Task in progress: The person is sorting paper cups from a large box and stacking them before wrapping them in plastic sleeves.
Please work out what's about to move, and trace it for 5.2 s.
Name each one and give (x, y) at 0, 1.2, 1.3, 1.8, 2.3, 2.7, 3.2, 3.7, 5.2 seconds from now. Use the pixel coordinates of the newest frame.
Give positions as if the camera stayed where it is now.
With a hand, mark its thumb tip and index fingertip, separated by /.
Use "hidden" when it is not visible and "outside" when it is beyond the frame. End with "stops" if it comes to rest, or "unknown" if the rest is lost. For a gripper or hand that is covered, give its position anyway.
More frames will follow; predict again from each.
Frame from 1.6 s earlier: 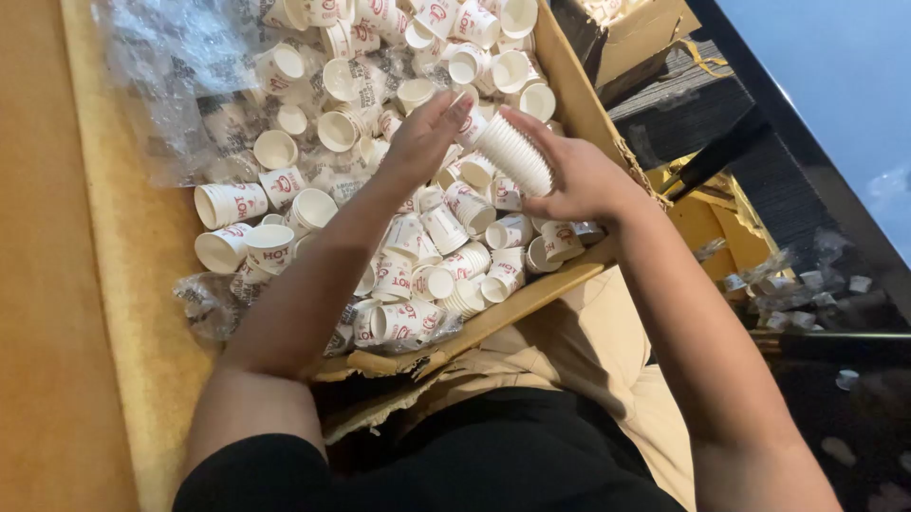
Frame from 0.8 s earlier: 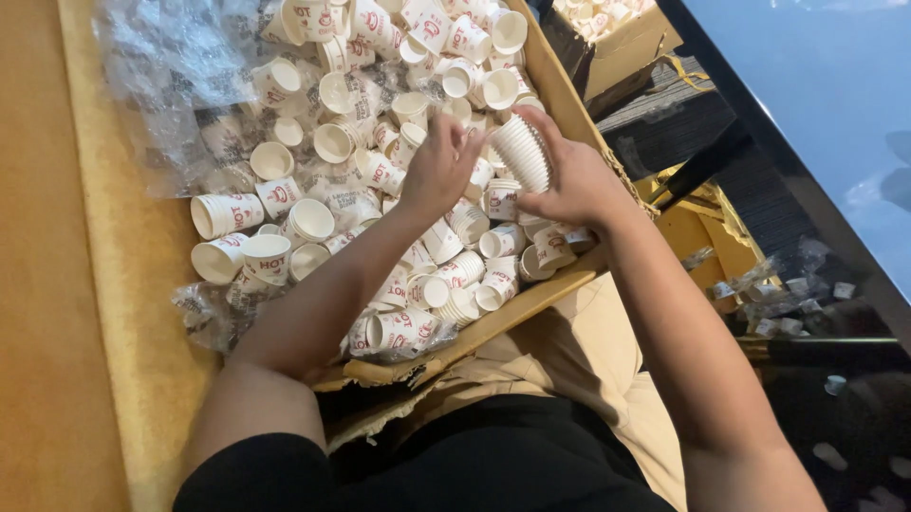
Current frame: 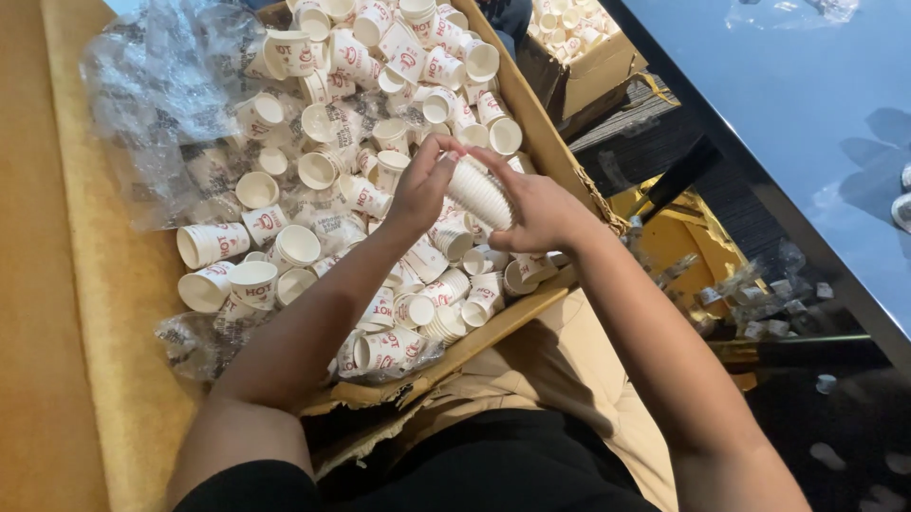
stack of white paper cups: (478, 192) (752, 114) (847, 94) (842, 111) (842, 111) (842, 111) (842, 111) (842, 111) (725, 221)
clear plastic sleeve: (786, 11) (786, 11) (786, 11) (786, 11) (786, 11) (629, 204) (733, 247) (733, 219) (714, 228)
left hand: (453, 156)/(459, 157) (508, 188)/(503, 157) (525, 202)/(518, 166) (537, 327)/(563, 286) (514, 334)/(519, 329) (530, 223)/(552, 191) (746, 142)/(745, 161) (830, 101)/(830, 109) (791, 129)/(798, 131)
right hand: (496, 239)/(474, 143) (661, 145)/(696, 128) (754, 117)/(801, 111) (752, 164)/(789, 150) (680, 20)/(731, 7) (646, 254)/(676, 247) (830, 342)/(797, 289) (798, 197)/(782, 174) (799, 224)/(811, 210)

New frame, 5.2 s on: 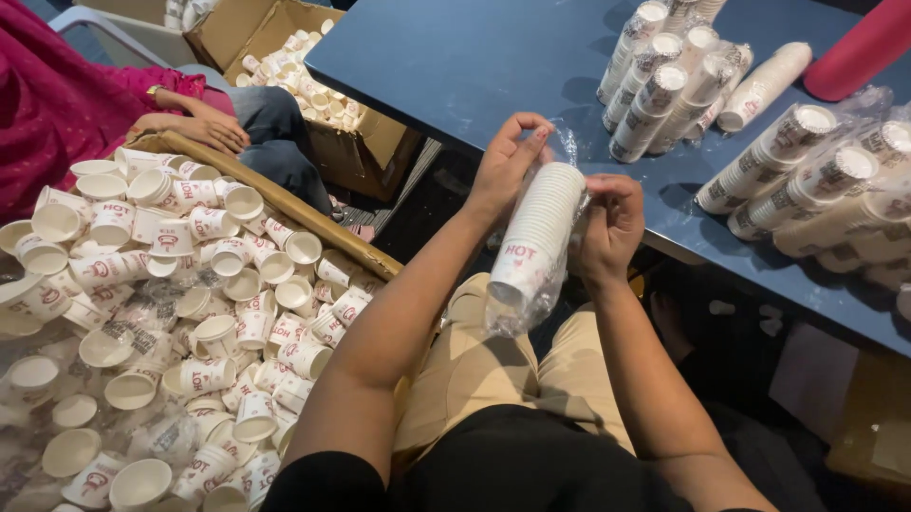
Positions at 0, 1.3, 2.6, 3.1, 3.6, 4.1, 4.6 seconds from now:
stack of white paper cups: (537, 235) (574, 260) (673, 144) (679, 142) hidden hidden hidden
clear plastic sleeve: (535, 242) (574, 260) (673, 144) (679, 142) hidden hidden hidden
left hand: (542, 133)/(550, 130) (600, 248)/(587, 223) (573, 191)/(556, 168) (547, 176)/(541, 152) (102, 462)/(26, 433) (165, 397)/(103, 378) (257, 312)/(252, 285)
right hand: (594, 201)/(594, 190) (618, 187)/(617, 182) (631, 172)/(678, 164) (595, 260)/(613, 243) (317, 312)/(271, 266) (320, 325)/(276, 297) (243, 317)/(226, 224)

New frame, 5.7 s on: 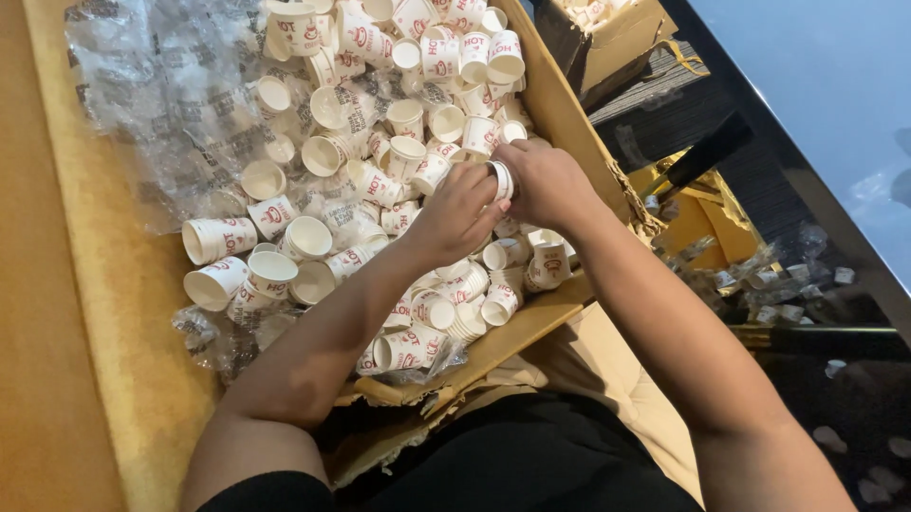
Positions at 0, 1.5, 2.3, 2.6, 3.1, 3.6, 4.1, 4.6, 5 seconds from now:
stack of white paper cups: (500, 181) (496, 168) (524, 154) (502, 169) (508, 160) (525, 141) (500, 168) (517, 141) (509, 163)
left hand: (502, 207)/(494, 199) (497, 199)/(494, 184) (465, 160)/(448, 157) (475, 171)/(440, 161) (472, 160)/(453, 157) (484, 164)/(484, 153) (477, 165)/(451, 179) (467, 151)/(468, 141) (476, 189)/(469, 176)
right hand: (500, 205)/(501, 165) (492, 194)/(486, 150) (525, 174)/(527, 134) (521, 194)/(504, 127) (506, 187)/(500, 139) (514, 167)/(522, 123) (502, 204)/(494, 138) (505, 175)/(508, 128) (512, 189)/(511, 136)

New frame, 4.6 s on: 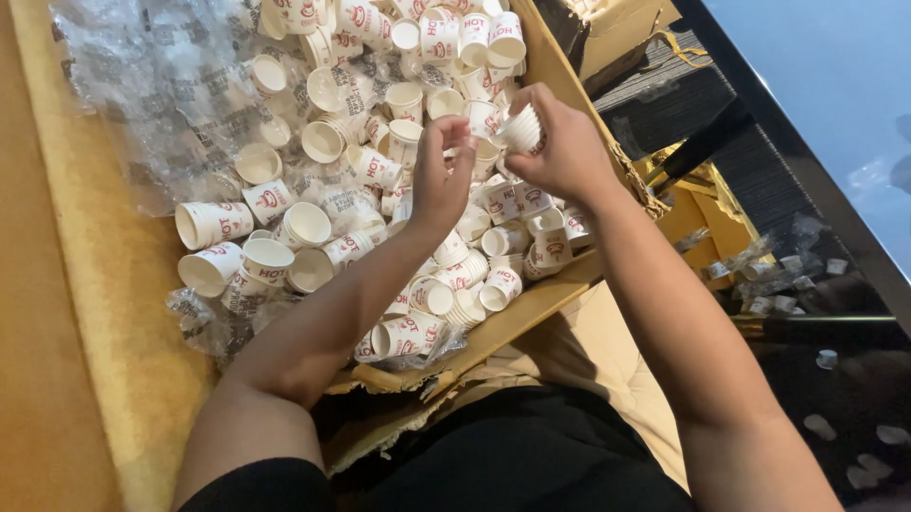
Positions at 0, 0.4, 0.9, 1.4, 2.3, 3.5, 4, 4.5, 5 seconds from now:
stack of white paper cups: (521, 131) (511, 154) (500, 165) (523, 133) (516, 137) (485, 161) (504, 151) (506, 148) (516, 128)
left hand: (470, 141)/(470, 131) (477, 180)/(470, 167) (445, 122)/(440, 113) (490, 224)/(486, 215) (450, 235)/(429, 207) (456, 140)/(470, 142) (411, 152)/(414, 137) (447, 157)/(423, 156) (480, 170)/(486, 154)
right hand: (507, 166)/(511, 118) (514, 180)/(514, 126) (504, 201)/(482, 92) (515, 158)/(531, 101) (516, 168)/(520, 112) (500, 203)/(479, 107) (504, 184)/(503, 120) (505, 186)/(505, 119) (512, 166)/(510, 92)

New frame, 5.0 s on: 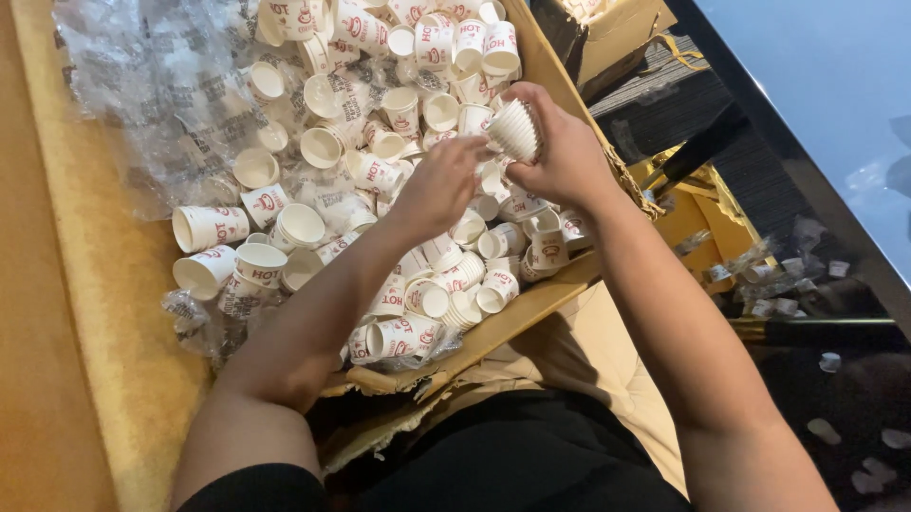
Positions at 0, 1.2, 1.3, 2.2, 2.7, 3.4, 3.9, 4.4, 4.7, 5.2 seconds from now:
stack of white paper cups: (514, 131) (509, 146) (506, 148) (502, 153) (502, 154) (485, 174) (487, 158) (483, 159) (491, 157) (491, 172)
left hand: (479, 172)/(484, 156) (482, 142)/(488, 108) (469, 147)/(471, 136) (425, 176)/(420, 157) (421, 165)/(410, 126) (462, 150)/(443, 121) (457, 149)/(441, 131) (442, 127)/(458, 127) (425, 190)/(425, 178) (433, 128)/(395, 154)
right hand: (510, 168)/(508, 95) (514, 189)/(516, 112) (512, 192)/(513, 119) (512, 196)/(496, 119) (515, 198)/(499, 124) (501, 219)/(475, 145) (508, 205)/(478, 129) (499, 206)/(471, 130) (510, 204)/(483, 122) (511, 220)/(479, 140)

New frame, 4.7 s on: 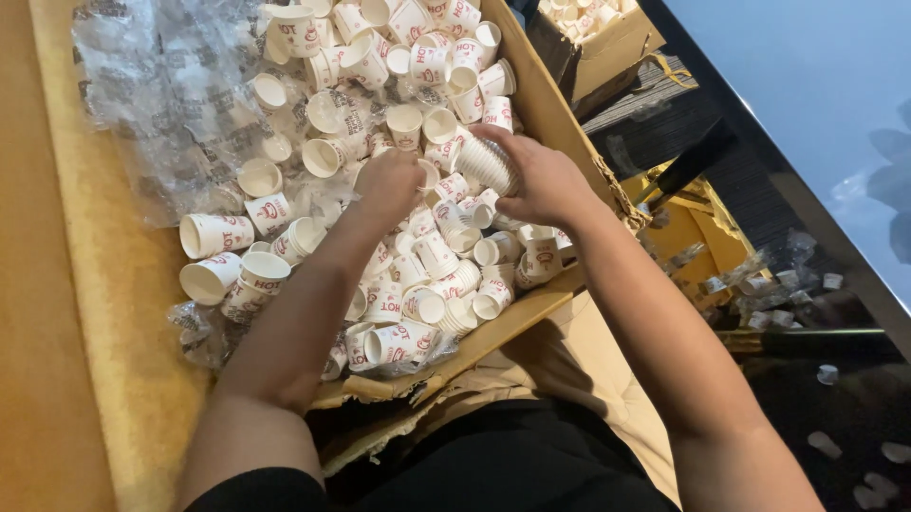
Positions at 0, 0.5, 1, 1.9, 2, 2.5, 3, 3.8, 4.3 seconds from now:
left hand: (421, 193)/(422, 181) (428, 132)/(391, 158) (479, 144)/(452, 132) (448, 133)/(460, 138) (457, 147)/(471, 153) (400, 190)/(387, 165) (450, 138)/(457, 140) (441, 78)/(430, 48) (438, 144)/(455, 107)
right hand: (504, 206)/(476, 126) (504, 222)/(473, 144) (504, 206)/(476, 122) (500, 199)/(484, 104) (498, 211)/(474, 113) (503, 193)/(491, 112) (502, 205)/(482, 112) (504, 192)/(489, 114) (499, 195)/(479, 112)

